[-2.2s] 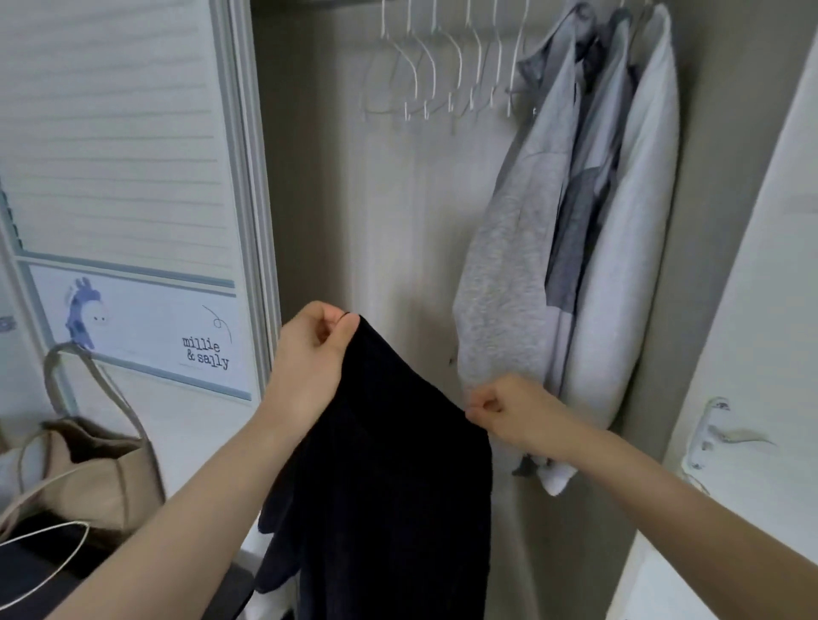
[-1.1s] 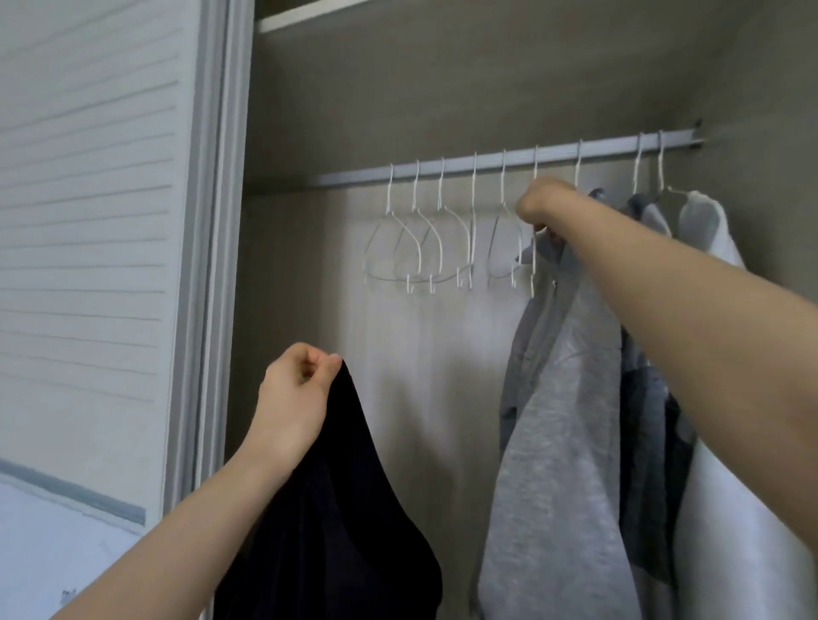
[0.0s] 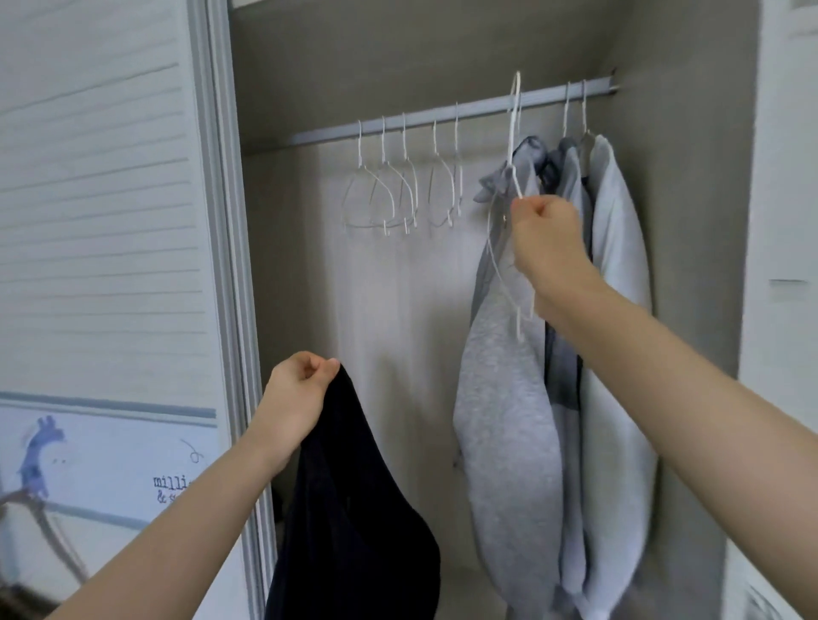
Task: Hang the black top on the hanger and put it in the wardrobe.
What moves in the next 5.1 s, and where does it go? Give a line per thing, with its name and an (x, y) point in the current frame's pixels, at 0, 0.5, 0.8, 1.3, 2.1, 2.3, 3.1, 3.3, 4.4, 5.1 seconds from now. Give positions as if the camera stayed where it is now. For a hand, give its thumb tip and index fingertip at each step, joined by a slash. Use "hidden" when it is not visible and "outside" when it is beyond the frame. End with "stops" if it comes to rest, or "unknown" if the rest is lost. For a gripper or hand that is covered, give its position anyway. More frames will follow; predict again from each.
plain black top: (351, 524) outside outside outside outside outside outside outside outside (522, 549)
white wire hanger: (511, 173) (491, 311) (500, 399) (523, 438) (493, 412) (484, 391) (389, 424) (426, 464) (489, 404) (435, 288)
left hand: (333, 356)/(333, 380) (312, 430)/(309, 442) (297, 451)/(289, 466) (328, 477)/(320, 492) (434, 427)/(412, 449) (436, 416)/(415, 445) (350, 452)/(336, 486) (383, 483)/(363, 511) (313, 460)/(316, 481) (455, 427)/(423, 363)
right hand: (523, 203)/(518, 229) (607, 381)/(574, 381) (684, 496)/(627, 484) (688, 510)/(644, 493) (626, 504)/(609, 499) (624, 575)/(588, 514) (592, 577)/(611, 589) (595, 523)/(600, 543) (578, 489)/(566, 482) (469, 308)/(462, 315)

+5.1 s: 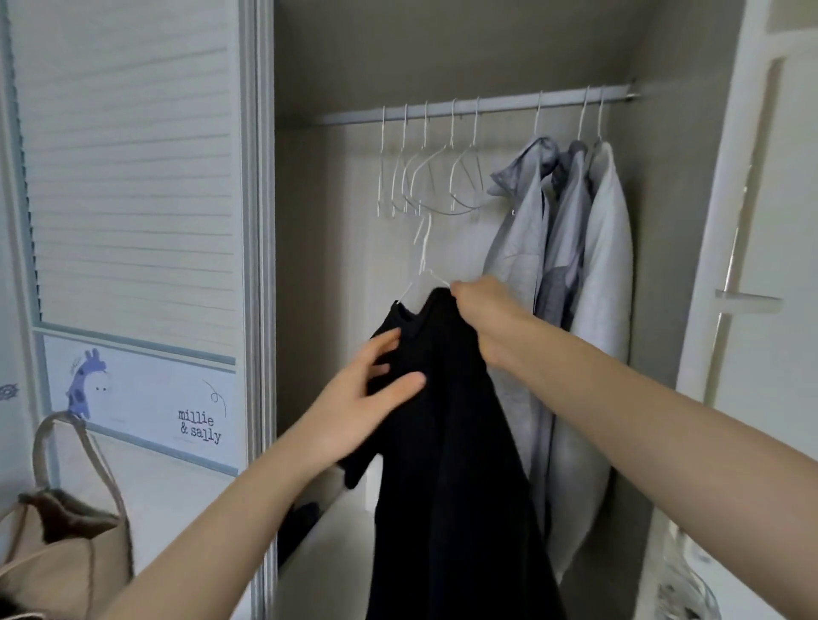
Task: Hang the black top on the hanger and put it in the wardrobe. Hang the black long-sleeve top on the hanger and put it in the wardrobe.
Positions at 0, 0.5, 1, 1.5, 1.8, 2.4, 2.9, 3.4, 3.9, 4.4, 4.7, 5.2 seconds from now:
plain black top: (454, 460) (403, 411) (448, 298) (471, 260) (456, 279) (432, 313) (456, 324) stops
white wire hanger: (423, 266) (470, 185) (495, 124) (486, 133) (474, 146) (467, 154) stops
left hand: (423, 377)/(407, 327) (386, 371)/(385, 332) (423, 289)/(428, 261) (454, 300)/(461, 249) (441, 309)/(449, 260) (411, 366)/(418, 328) (193, 590)/(205, 553) unknown
right hand: (453, 287)/(448, 293) (473, 200)/(464, 214) (490, 141)/(491, 141) (484, 150)/(492, 149) (478, 166)/(487, 155) (442, 257)/(449, 226) (298, 535)/(293, 503) outside unknown

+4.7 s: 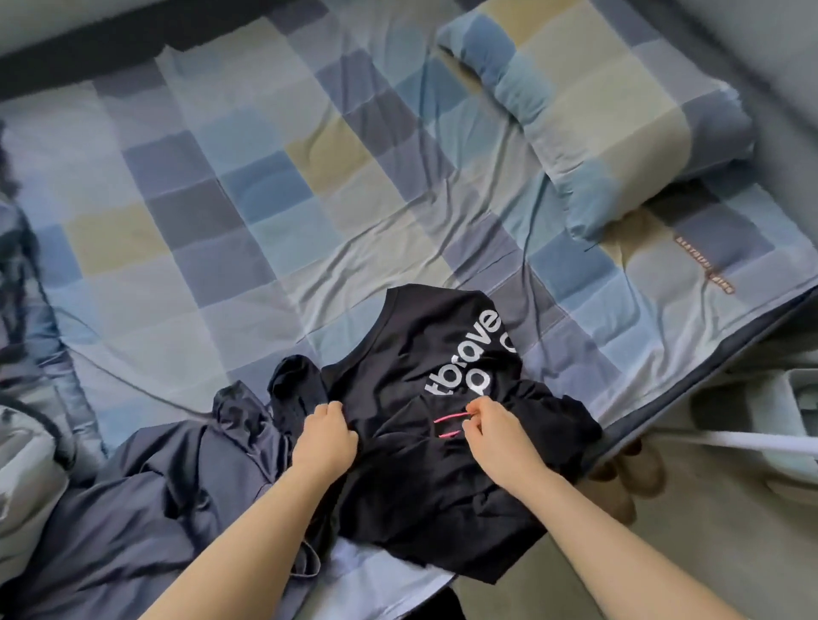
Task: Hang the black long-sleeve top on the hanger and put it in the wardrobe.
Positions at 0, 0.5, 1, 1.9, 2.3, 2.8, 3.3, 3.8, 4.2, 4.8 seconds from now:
black long-sleeve top with print: (441, 428) (444, 421) (460, 423) outside hidden hidden hidden hidden hidden hidden
left hand: (347, 428)/(338, 405) (336, 385)/(341, 375) (427, 411)/(443, 408) unknown
right hand: (469, 415)/(467, 409) (430, 365)/(425, 368) (462, 375)/(452, 359) unknown

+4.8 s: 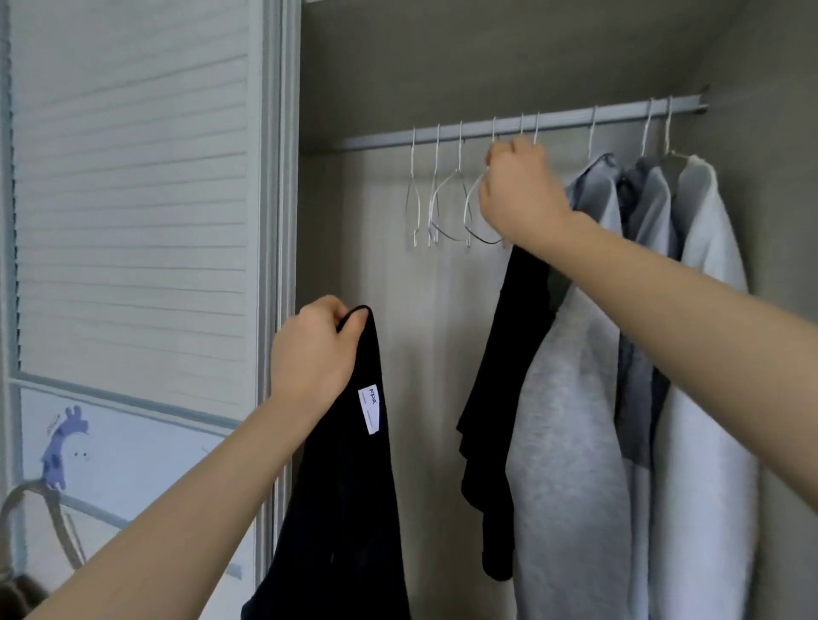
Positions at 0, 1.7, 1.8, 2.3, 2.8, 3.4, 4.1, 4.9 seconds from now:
black long-sleeve top with print: (343, 505) (329, 526) (322, 565) outside outside outside outside outside
white wire hanger: (520, 136) (542, 198) (553, 204) (624, 363) (667, 421) (644, 391) (623, 310) (440, 350)
left hand: (357, 303)/(346, 331) (344, 353)/(334, 382) (337, 376)/(327, 404) (355, 422)/(341, 457) (390, 406)/(381, 432) (509, 411)/(512, 367) (574, 346)/(595, 353) (402, 370)/(398, 361)
right hand: (502, 176)/(500, 156) (515, 246)/(523, 234) (538, 272)/(538, 259) (787, 507)/(707, 477) outside/(734, 520) outside/(699, 513) outside/(623, 554) (745, 547)/(738, 566)

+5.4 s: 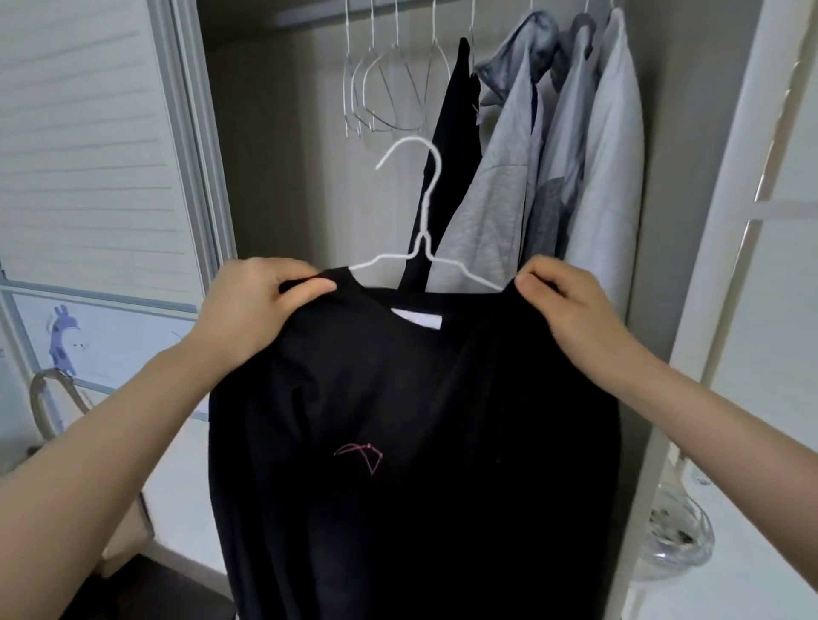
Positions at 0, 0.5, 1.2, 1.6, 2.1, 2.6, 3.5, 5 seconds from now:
black long-sleeve top with print: (409, 454) (435, 436) (415, 416) (398, 377) (382, 356) (390, 305) (429, 188) (376, 365)
white wire hanger: (423, 240) (440, 202) (387, 218) (384, 188) (396, 126) (441, 75) (439, 3) hidden
left hand: (332, 276)/(333, 288) (291, 251)/(311, 270) (314, 265)/(284, 302) (293, 246)/(301, 235) (431, 287)/(388, 191) (358, 294)/(358, 299) (395, 198)/(400, 193) (42, 528)/(54, 506)
right hand: (514, 278)/(519, 303) (531, 266)/(556, 298) (512, 271)/(523, 304) (486, 237)/(469, 259) (402, 151)/(399, 155) (459, 107)/(458, 124) (432, 29)/(437, 36) (195, 442)/(191, 422)

